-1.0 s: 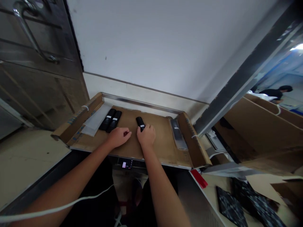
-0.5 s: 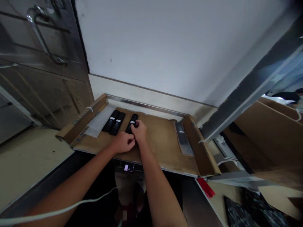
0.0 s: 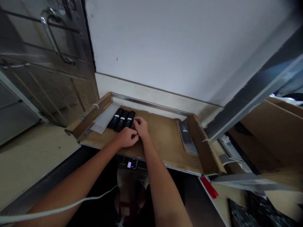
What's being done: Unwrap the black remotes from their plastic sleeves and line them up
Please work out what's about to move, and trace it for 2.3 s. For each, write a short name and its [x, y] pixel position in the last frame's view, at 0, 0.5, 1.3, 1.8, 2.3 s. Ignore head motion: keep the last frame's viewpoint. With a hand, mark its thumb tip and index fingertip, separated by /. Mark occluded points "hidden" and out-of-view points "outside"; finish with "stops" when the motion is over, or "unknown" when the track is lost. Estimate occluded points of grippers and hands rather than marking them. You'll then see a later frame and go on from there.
black remote in plastic sleeve: [186, 136] [185, 135] [166, 132] [159, 133] [158, 133]
left hand: [137, 136]/[133, 140] [137, 133]/[131, 138] [144, 136]/[140, 140] [150, 131]/[149, 132] [155, 142]/[153, 141]
right hand: [134, 120]/[133, 118] [180, 140]/[184, 136] [167, 139]/[169, 132] [163, 137]/[165, 130] [159, 142]/[160, 134]

